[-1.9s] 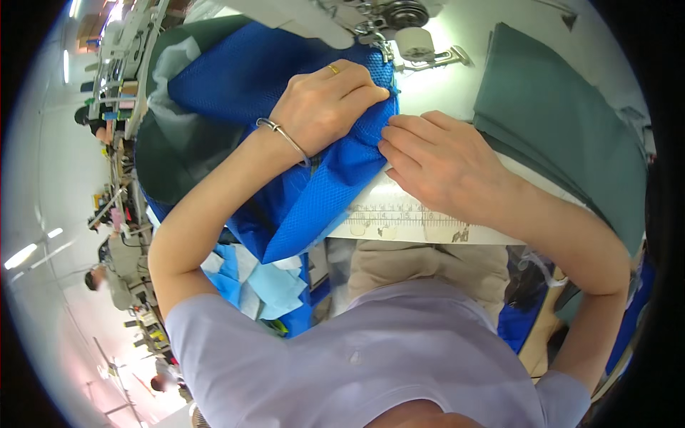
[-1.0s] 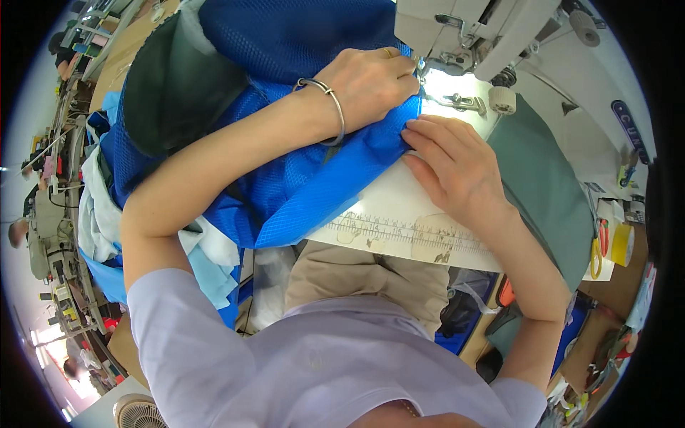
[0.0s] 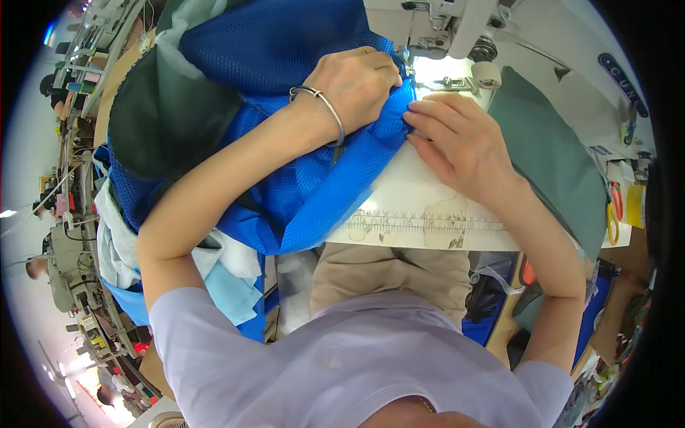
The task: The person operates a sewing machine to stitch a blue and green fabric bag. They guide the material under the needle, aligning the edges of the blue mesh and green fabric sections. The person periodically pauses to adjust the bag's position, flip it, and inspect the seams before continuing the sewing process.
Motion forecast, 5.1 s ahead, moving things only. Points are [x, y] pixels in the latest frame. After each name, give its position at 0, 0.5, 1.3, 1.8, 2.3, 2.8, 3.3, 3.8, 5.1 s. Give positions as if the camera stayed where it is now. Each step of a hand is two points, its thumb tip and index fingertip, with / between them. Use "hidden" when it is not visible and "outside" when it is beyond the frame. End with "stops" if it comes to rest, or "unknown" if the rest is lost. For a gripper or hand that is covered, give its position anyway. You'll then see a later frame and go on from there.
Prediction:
blue and green fabric bag: [268, 123] [270, 112] [269, 114] [263, 125] [213, 216] [256, 298] [287, 338] [295, 343] [250, 377]
left hand: [386, 85]/[392, 81] [385, 72]/[392, 70] [390, 83]/[396, 81] [364, 69]/[381, 55] [321, 113]/[356, 86] [343, 286]/[328, 252] [296, 326]/[319, 305] [315, 338]/[335, 305] [156, 395]/[153, 333]
right hand: [414, 139]/[412, 120] [488, 54]/[487, 43] [478, 61]/[479, 48] [452, 96]/[462, 97] [305, 174]/[314, 127] [386, 289]/[348, 274] [361, 324]/[342, 297] [386, 321]/[356, 304] [200, 360]/[196, 275]

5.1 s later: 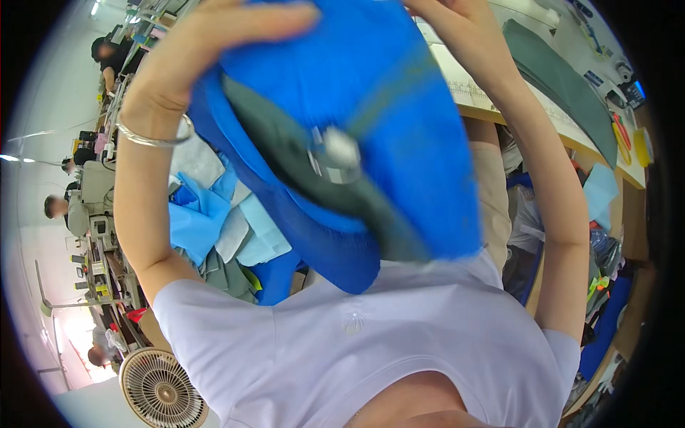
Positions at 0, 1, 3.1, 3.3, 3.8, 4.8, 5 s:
blue and green fabric bag: [342, 134] [341, 204] [348, 80] [355, 79] [380, 55] [387, 56] [398, 60]
left hand: [292, 22]/[322, 4] [389, 99]/[396, 122] [387, 28]/[394, 28] [389, 49]/[397, 35] [435, 48]/[441, 15] [444, 32]/[432, 11] outside
right hand: outside [423, 245]/[373, 252] [404, 158]/[403, 157] [413, 167]/[417, 168] [437, 137]/[420, 140] [463, 140]/[442, 135] [487, 148]/[463, 103]

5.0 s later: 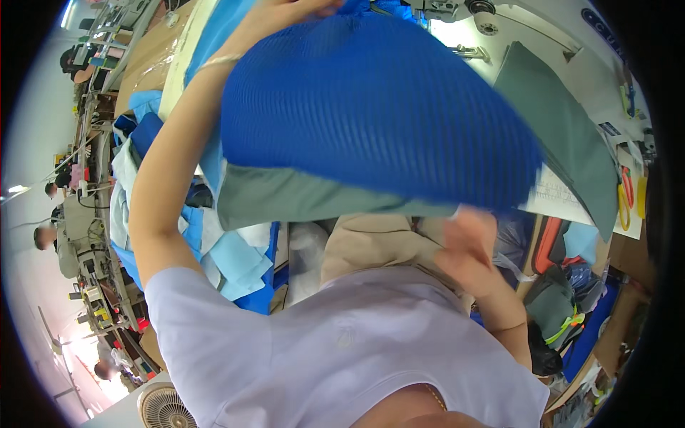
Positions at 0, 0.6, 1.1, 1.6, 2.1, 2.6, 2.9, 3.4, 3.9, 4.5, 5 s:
blue and green fabric bag: [342, 107] [311, 149] [293, 136] [285, 139] [284, 128] [318, 145] [309, 139] [324, 130] [331, 123] [327, 101] [325, 103]
left hand: [335, 8]/[335, 3] [353, 126]/[383, 90] [245, 151]/[240, 155] [155, 121]/[173, 116] [172, 130]/[181, 109] [240, 110]/[246, 68] [362, 119]/[379, 75] [424, 45]/[413, 35] [366, 61]/[374, 39] [388, 63]/[403, 36] [398, 64]/[412, 40]
right hand: [441, 258]/[418, 203] [344, 264]/[330, 243] [353, 290]/[321, 280] [323, 333]/[258, 273] [323, 241]/[311, 218] [345, 290]/[337, 277] [349, 274]/[344, 249] [379, 262]/[369, 254] [408, 250]/[400, 243] [433, 123]/[434, 116] [433, 81]/[430, 67]

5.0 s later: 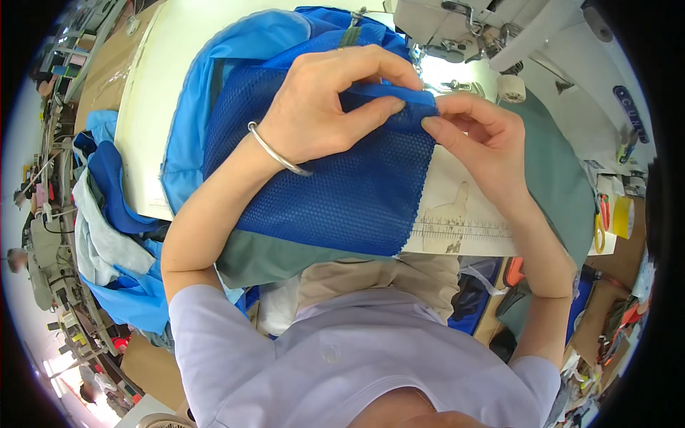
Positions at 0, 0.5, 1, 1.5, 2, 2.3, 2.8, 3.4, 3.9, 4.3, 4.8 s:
left hand: [388, 106]/[408, 80] [402, 115]/[418, 98] [409, 118]/[413, 98] [371, 87]/[376, 78] [389, 76]/[378, 61] [387, 78]/[382, 69] [391, 84]/[387, 71] [398, 86]/[389, 72] [381, 99]/[400, 83] [382, 100]/[403, 84] [388, 84]/[403, 70]
right hand: [426, 129]/[423, 109] [433, 120]/[431, 101] [431, 126]/[424, 105] [427, 155]/[420, 140] [401, 191]/[402, 178] [399, 194]/[403, 187] [398, 193]/[402, 184] [414, 131]/[422, 101] [418, 126]/[418, 90] [419, 139]/[413, 113] [426, 119]/[417, 97]

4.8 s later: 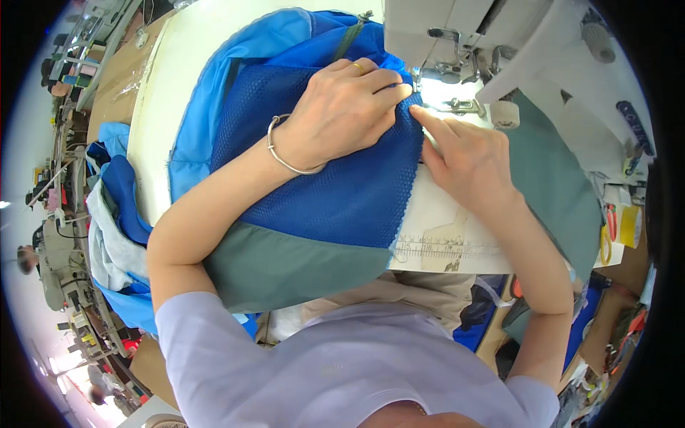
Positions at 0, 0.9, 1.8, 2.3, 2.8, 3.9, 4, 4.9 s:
blue and green fabric bag: [300, 160] [306, 173] [311, 194] [293, 237] [302, 228] [314, 225] [319, 222] [295, 204]
left hand: [387, 103]/[402, 89] [385, 92]/[400, 82] [354, 263]/[381, 222] [375, 245]/[359, 205] [359, 235]/[353, 212] [398, 216]/[416, 185] [399, 185]/[424, 141] [364, 156]/[389, 103]
right hand: [426, 137]/[416, 115] [490, 77]/[493, 63] [395, 289]/[392, 278] [317, 363]/[309, 350] [313, 347]/[338, 344] [332, 349]/[353, 343] [332, 356]/[352, 348] [313, 333]/[333, 337]

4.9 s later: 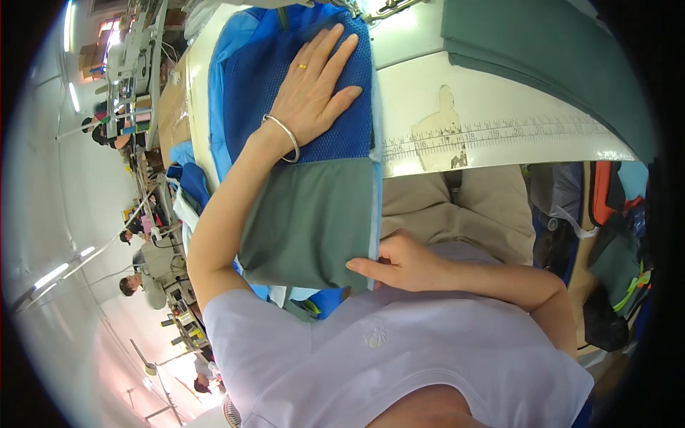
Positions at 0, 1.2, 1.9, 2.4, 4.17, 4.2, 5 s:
left hand: [355, 88]/[353, 36] [354, 93]/[357, 83] [378, 96]/[351, 105] [374, 111]/[355, 112] [305, 122]/[297, 141] [304, 121]/[296, 141] [351, 144]/[339, 148]
right hand: [351, 267]/[381, 275] [401, 155]/[390, 135] [409, 144]/[387, 124] [410, 174]/[390, 168] [377, 123]/[352, 98] [375, 122]/[352, 97] [387, 142]/[381, 128]

